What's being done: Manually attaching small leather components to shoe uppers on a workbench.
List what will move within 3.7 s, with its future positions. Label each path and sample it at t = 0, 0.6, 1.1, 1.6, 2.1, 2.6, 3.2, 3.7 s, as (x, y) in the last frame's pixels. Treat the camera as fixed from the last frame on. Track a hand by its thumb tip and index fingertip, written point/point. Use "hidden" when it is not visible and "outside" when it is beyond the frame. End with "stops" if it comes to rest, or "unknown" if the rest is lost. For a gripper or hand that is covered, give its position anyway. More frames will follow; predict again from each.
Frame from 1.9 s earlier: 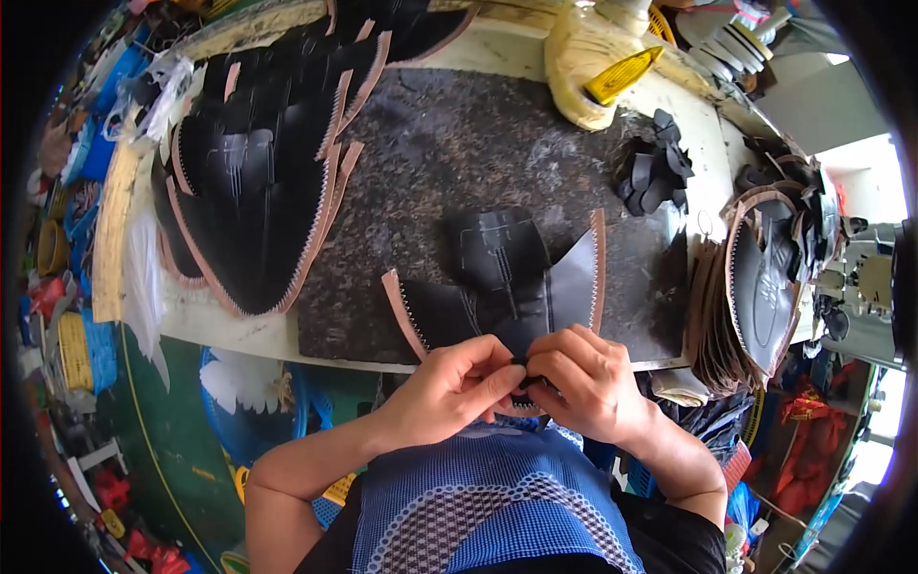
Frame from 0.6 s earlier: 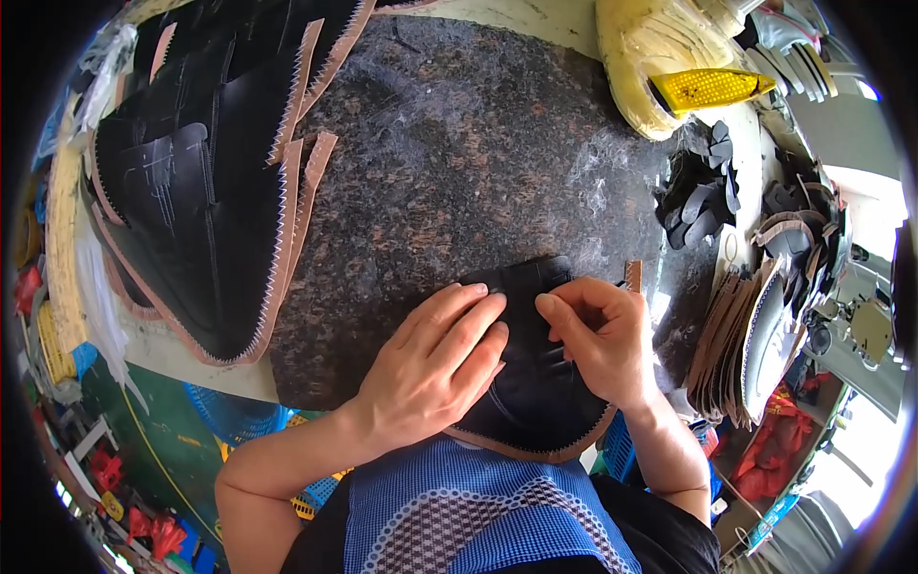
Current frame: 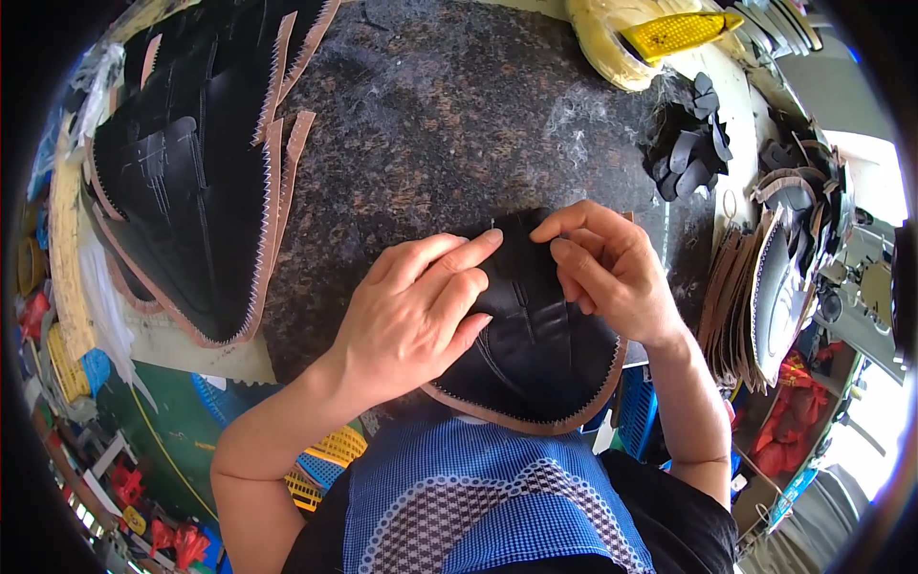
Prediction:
black leather shoe upper: (531, 344) (534, 334) (778, 281) (776, 298) stops
black leather shoe upper: (186, 215) (186, 215) (206, 217) (517, 318) (512, 336) (512, 336) (499, 335) (506, 365)
small black leather piece: hidden hidden hidden (676, 156) (680, 169) (659, 233) (606, 280) (506, 281)
left hand: (475, 318)/(480, 284) (475, 305)/(484, 268) (163, 198)/(126, 189) (469, 251)/(445, 210) (633, 263)/(658, 196) (678, 244)/(666, 227) (467, 310)/(478, 267) (478, 327)/(479, 302)
right hand: (556, 252)/(541, 241) (619, 306)/(612, 290) (797, 324)/(818, 321) (672, 150)/(689, 165) (693, 164)/(688, 166) (677, 269)/(694, 266) (623, 279)/(609, 291) (524, 274)/(526, 286)

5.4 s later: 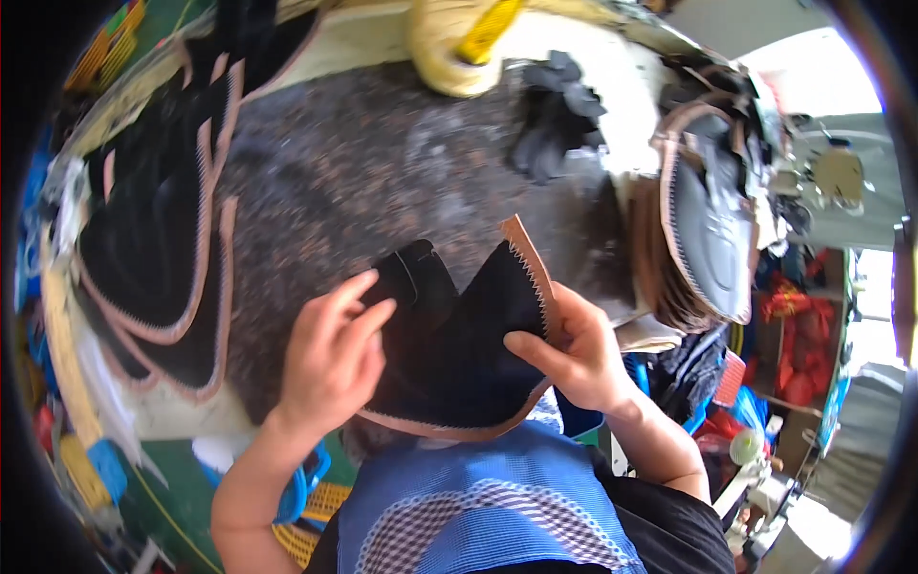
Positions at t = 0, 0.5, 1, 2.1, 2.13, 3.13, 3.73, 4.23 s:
black leather shoe upper: (452, 344) (725, 232) stops
black leather shoe upper: (143, 244) (157, 231) (402, 333) (427, 343) (427, 343) (427, 343) (437, 369) (435, 368)
small black leather piece: hidden hidden (560, 168) (496, 183) (492, 181) (473, 387) (408, 300) (413, 293)
left hand: (362, 336)/(377, 302) (217, 290)/(187, 261) (482, 388)/(476, 373) (499, 187)/(484, 142) (490, 187)/(474, 142) (394, 410)/(402, 383) (392, 364)/(387, 334) (388, 363)/(390, 325)
right hand: (532, 331)/(539, 308) (794, 269)/(812, 251) (558, 184)/(574, 167) (574, 184)/(575, 184) (580, 187)/(588, 183) (484, 380)/(480, 383) (423, 296)/(433, 308) (418, 301)/(433, 311)

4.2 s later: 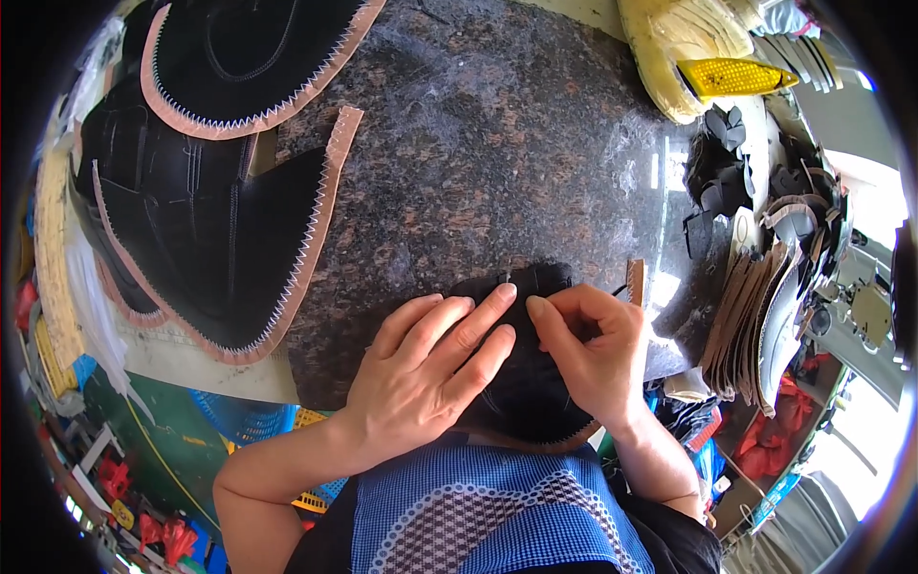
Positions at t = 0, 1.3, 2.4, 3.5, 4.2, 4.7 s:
black leather shoe upper: (528, 380) (784, 317) (754, 313) (791, 143) (809, 157) (809, 157)
stack of leather shoe uppers: (750, 327) hidden (733, 320) (770, 148) (787, 160) (787, 160)
left hand: (475, 360)/(505, 331) (635, 332)/(671, 224) (756, 308)/(745, 249) (770, 123)/(743, 60) (568, 408)/(535, 431) (761, 248)/(817, 232)
right hand: (534, 305)/(542, 318) (792, 373)/(789, 364) (744, 351)/(733, 336) (782, 181)/(768, 171) unknown

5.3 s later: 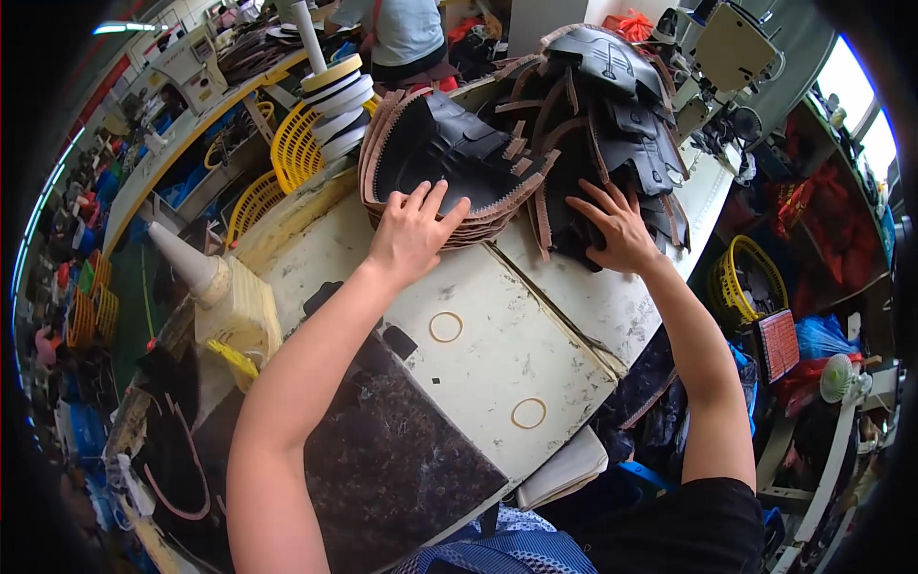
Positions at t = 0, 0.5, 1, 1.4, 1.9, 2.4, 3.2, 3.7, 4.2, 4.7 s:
black leather shoe upper: (452, 151) (439, 158) (419, 164) stops
black leather shoe upper: (175, 459) (175, 459) (175, 459) (155, 473) (351, 545) (353, 568) (353, 563) (346, 557) (348, 560) (360, 563)
stack of leather shoe uppers: (448, 179) (434, 190) (423, 194) stops
small black leather piece: hidden hidden hidden hidden (359, 405) (338, 527) (326, 511) (326, 513) (323, 508) (324, 504)
left hand: (430, 250)/(463, 195) (431, 406)/(449, 387) (236, 531)/(222, 526) (154, 508)/(149, 501) outside (345, 564)/(331, 540) (334, 541)/(318, 532) (336, 543)/(320, 533) (331, 541)/(315, 530) (334, 539)/(326, 525)
right hand: (591, 251)/(569, 200) (486, 198)/(511, 179) (530, 195)/(534, 175) (531, 309)/(525, 300) (379, 422)/(379, 415) (353, 527)/(351, 520) (337, 516)/(346, 515) (338, 516)/(347, 516) (336, 512)/(342, 507) (367, 517)/(332, 516)

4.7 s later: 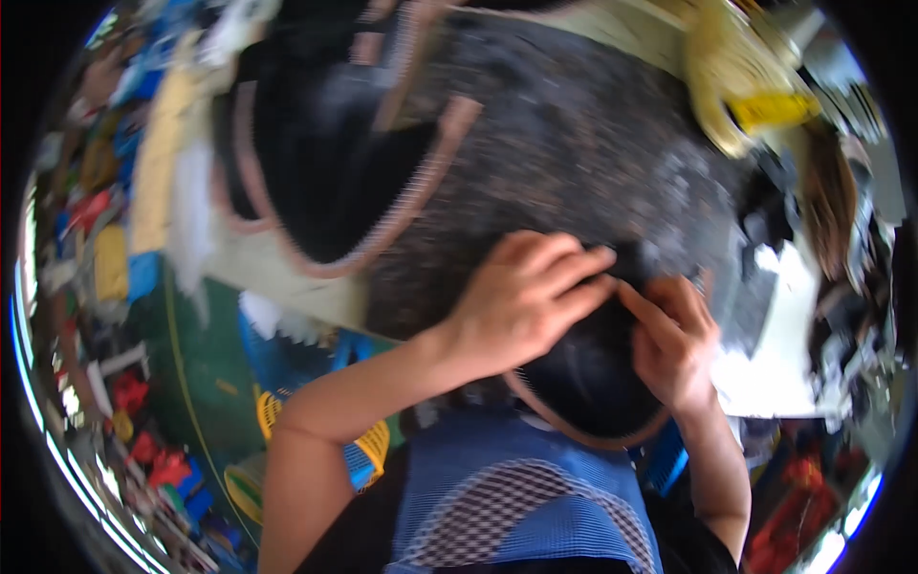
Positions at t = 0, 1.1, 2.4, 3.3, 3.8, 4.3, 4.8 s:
black leather shoe upper: (595, 366) (704, 306) hidden hidden hidden hidden hidden
black leather shoe upper: (337, 172) (337, 172) (614, 349) (598, 369) (611, 348) stops
small black leather piece: hidden (763, 257) (617, 286) hidden hidden hidden hidden
left hand: (568, 304)/(596, 284) (596, 313)/(599, 258) (571, 318)/(591, 298) (583, 323)/(605, 303) (276, 213)/(268, 185) (264, 194)/(242, 156) (258, 194)/(256, 170)
right hand: (646, 322)/(627, 287) (753, 266)/(758, 266) (628, 300)/(630, 311) (640, 312)/(642, 286) (761, 315)/(750, 305) (780, 221)/(794, 206) (808, 267)/(807, 259)

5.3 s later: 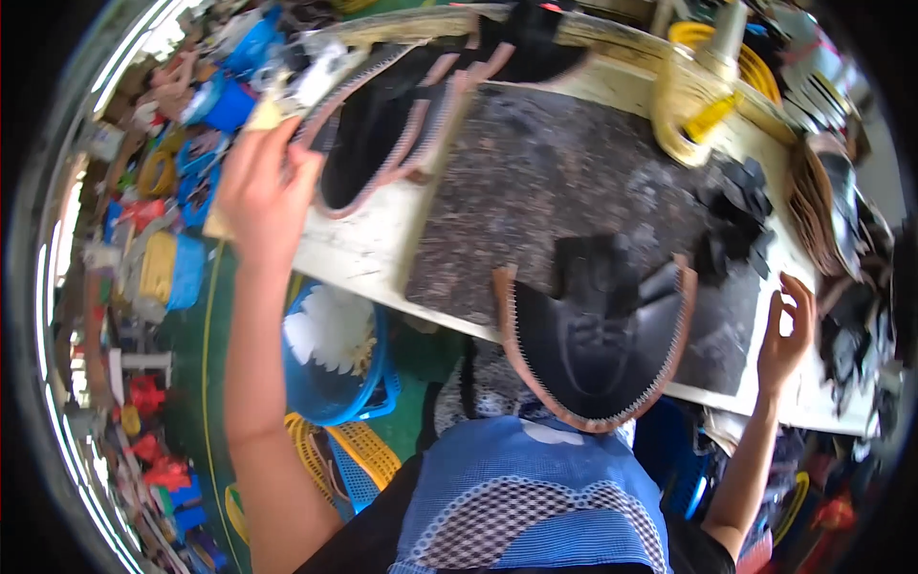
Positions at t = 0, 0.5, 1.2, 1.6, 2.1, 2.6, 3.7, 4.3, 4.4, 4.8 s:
black leather shoe upper: (344, 100) (620, 341) (625, 360) stops
small black leather piece: hidden hidden (785, 261) (770, 244) hidden hidden hidden hidden hidden hidden
small black leather piece: hidden hidden hidden (723, 263) (677, 261) hidden hidden (513, 335) (516, 338) (508, 344)
left hand: (299, 158)/(301, 132) (612, 392)/(640, 356) (711, 285)/(722, 256) (726, 268)/(710, 270) (645, 241)/(648, 264) (548, 340)/(563, 284) (503, 289)/(511, 267) (496, 325)/(497, 313) (496, 317)/(499, 313) (490, 322)/(497, 313)
right hand: (775, 292)/(779, 274) (657, 330)/(667, 303) (801, 262)/(799, 262) (766, 239)/(763, 239) (707, 268)/(699, 255) (609, 335)/(611, 327) (579, 326)/(578, 325) (539, 370)/(548, 374) (543, 371)/(547, 374) (528, 374)/(539, 377)

